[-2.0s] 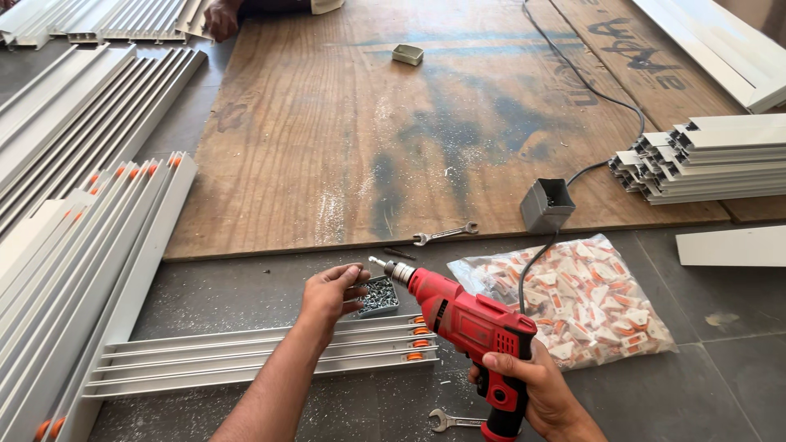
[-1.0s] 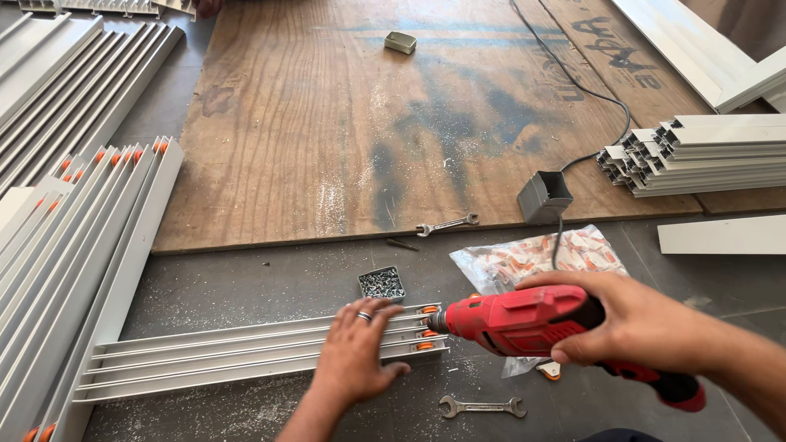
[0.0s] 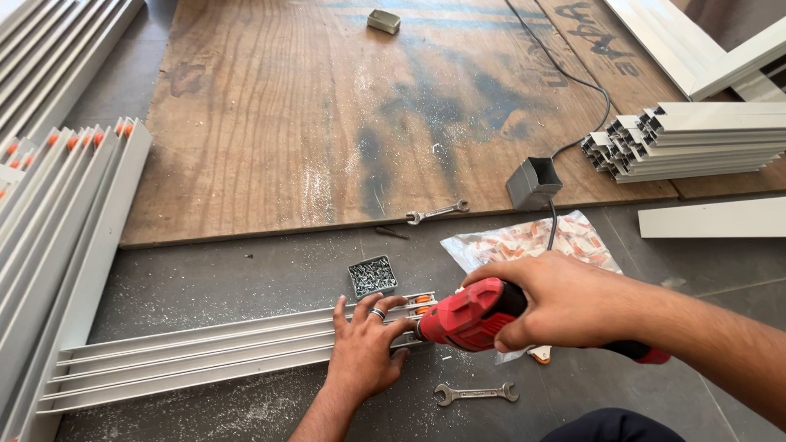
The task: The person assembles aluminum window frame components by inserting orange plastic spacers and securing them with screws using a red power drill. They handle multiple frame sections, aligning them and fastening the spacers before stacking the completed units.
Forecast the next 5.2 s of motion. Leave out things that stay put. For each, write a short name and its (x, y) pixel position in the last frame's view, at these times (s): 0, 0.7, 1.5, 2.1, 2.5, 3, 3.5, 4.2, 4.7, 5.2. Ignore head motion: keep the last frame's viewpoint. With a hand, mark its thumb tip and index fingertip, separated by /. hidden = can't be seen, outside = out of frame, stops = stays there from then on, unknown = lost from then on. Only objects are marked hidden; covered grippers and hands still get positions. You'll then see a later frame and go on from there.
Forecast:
red power drill: (476, 316) (474, 315) (457, 321) (455, 326) (456, 326) (530, 289) (524, 292) (490, 315) (509, 309) (504, 285)
bundle of four aluminum frame sections: (239, 354) (237, 353) (243, 352) (241, 354) (240, 353) (254, 345) stops
left hand: (403, 356)/(414, 325) (403, 356)/(415, 323) (407, 354)/(417, 323) (405, 353)/(417, 323) (407, 352)/(416, 316) (377, 282)/(376, 270) (377, 267)/(373, 263) (360, 270)/(367, 265) (375, 287)/(382, 279) (415, 356)/(418, 302)
right hand: (500, 352)/(470, 291) (500, 354)/(467, 287) (483, 366)/(452, 297) (495, 363)/(451, 304) (505, 358)/(452, 303) (550, 309)/(533, 298) (543, 303)/(523, 294) (510, 331)/(496, 310) (536, 334)/(522, 297) (516, 314)/(492, 263)

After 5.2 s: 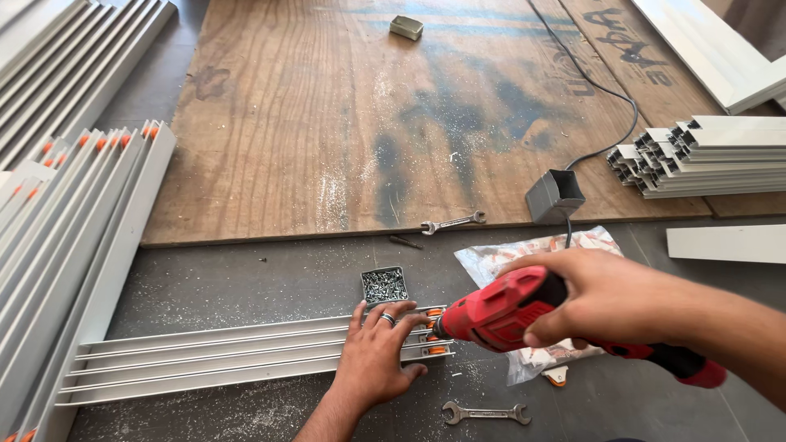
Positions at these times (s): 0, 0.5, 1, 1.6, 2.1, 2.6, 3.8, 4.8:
red power drill: (513, 309) (480, 315) (466, 320) (459, 329) (456, 330) (452, 334) (528, 311) (503, 336)
left hand: (421, 374)/(425, 318) (415, 368)/(423, 325) (417, 368)/(423, 317) (420, 368)/(422, 312) (420, 368)/(421, 309) (419, 368)/(419, 307) (385, 292)/(381, 287) (364, 270)/(372, 274)
right hand: (525, 341)/(502, 284) (497, 354)/(473, 295) (494, 360)/(463, 295) (499, 360)/(458, 308) (501, 362)/(454, 310) (492, 358)/(446, 312) (542, 321)/(528, 310) (523, 357)/(500, 323)

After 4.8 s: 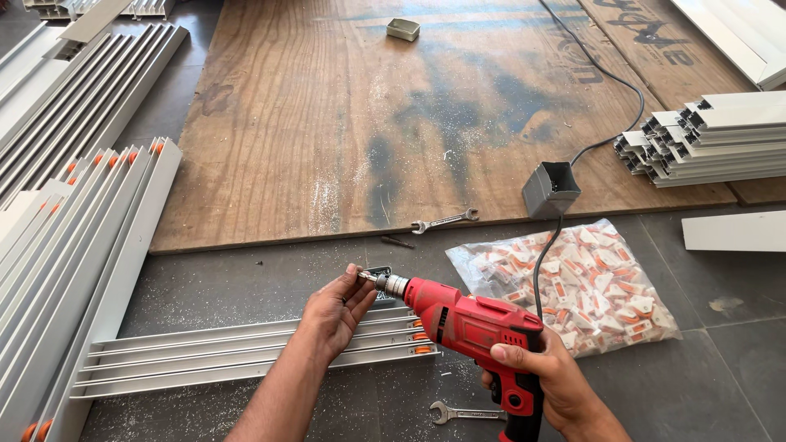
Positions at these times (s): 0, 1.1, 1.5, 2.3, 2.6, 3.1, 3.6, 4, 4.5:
red power drill: (481, 329) (455, 292) (442, 291) (418, 299) (411, 302) (408, 302) (405, 307) (472, 287) (505, 316)
left hand: (352, 269)/(361, 273) (415, 356)/(413, 313) (414, 355)/(411, 311) (416, 352)/(404, 295) (417, 354)/(405, 296) (417, 354)/(404, 294) (418, 356)/(405, 293) (388, 310)/(391, 285) (371, 278)/(368, 279)
right hand: (496, 350)/(482, 317) (462, 325)/(451, 265) (451, 327)/(437, 265) (438, 336)/(429, 285) (434, 337)/(422, 287) (432, 338)/(420, 286) (438, 336)/(411, 291) (481, 320)/(467, 261) (516, 316)/(503, 304)

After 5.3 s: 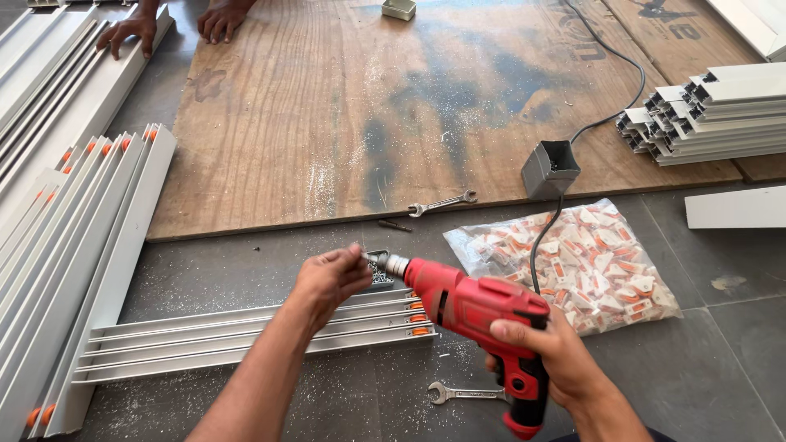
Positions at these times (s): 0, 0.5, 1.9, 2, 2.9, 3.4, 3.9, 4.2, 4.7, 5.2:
red power drill: (484, 309) (519, 275) (428, 258) (424, 256) (400, 263) (400, 275) (591, 266) (600, 301) (606, 306) (606, 306)
bundle of four aluminum frame sections: (255, 336) (255, 336) (247, 342) (247, 342) (247, 343) (247, 346) (252, 342) (246, 353) (275, 266) (264, 269)
left hand: (354, 248)/(362, 258) (394, 281)/(398, 269) (416, 335)/(403, 280) (416, 335)/(403, 280) (414, 342)/(399, 270) (415, 343)/(401, 269) (292, 353)/(314, 291) (276, 373)/(289, 313) (330, 263)/(297, 210) (278, 238)/(211, 275)
right hand: (497, 330)/(484, 293) (529, 295)/(521, 252) (437, 283)/(435, 240) (436, 282)/(434, 242) (433, 297)/(415, 246) (437, 308)/(408, 256) (625, 268)/(599, 258) (638, 292)/(610, 289) (445, 308)/(494, 278) (379, 368)/(374, 292)

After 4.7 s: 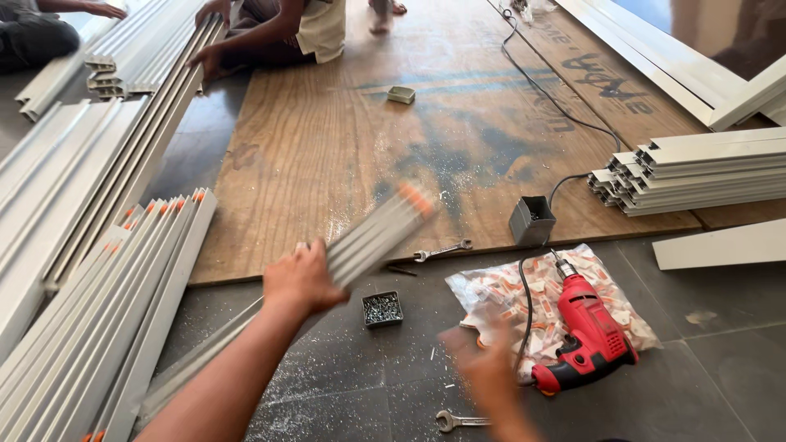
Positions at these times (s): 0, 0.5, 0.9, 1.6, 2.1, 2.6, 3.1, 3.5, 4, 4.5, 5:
bundle of four aluminum frame sections: (295, 301) (281, 306) (320, 372) (280, 387) (294, 384) (285, 383) (278, 380) stops
orange and white roller spacer: hidden hidden (463, 326) (463, 326) (463, 326) (460, 334) (457, 343) (453, 345) (454, 339) (432, 353) (432, 353)
left hand: (344, 296)/(315, 251) (296, 277)/(235, 312) (327, 366)/(278, 382) (342, 410)/(328, 345) stops
right hand: (445, 334)/(486, 306) (388, 394)/(382, 323) (437, 381)/(400, 337) (473, 347)/(467, 325) (481, 349)/(472, 312) (468, 360)/(454, 328) (457, 345)/(462, 329) (470, 335)/(475, 330) (466, 345)/(460, 329) (459, 373)/(455, 336) (457, 351)/(459, 332)

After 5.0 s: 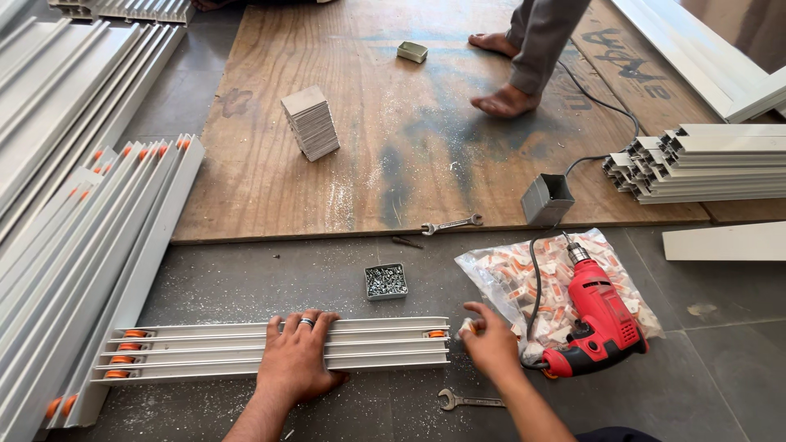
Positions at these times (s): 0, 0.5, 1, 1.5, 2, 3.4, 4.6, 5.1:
orange and white roller spacer: (469, 327) (456, 340) (456, 346) (435, 344) stops
orange and white roller spacer: hidden hidden hidden hidden hidden hidden (463, 352) (424, 352)
right hand: (461, 332)/(464, 312) (462, 327)/(458, 344) (461, 331)/(459, 346) (451, 342)/(448, 347) (498, 338)/(507, 316) (453, 320)/(448, 322) (462, 334)/(466, 352) (461, 341)/(454, 350)

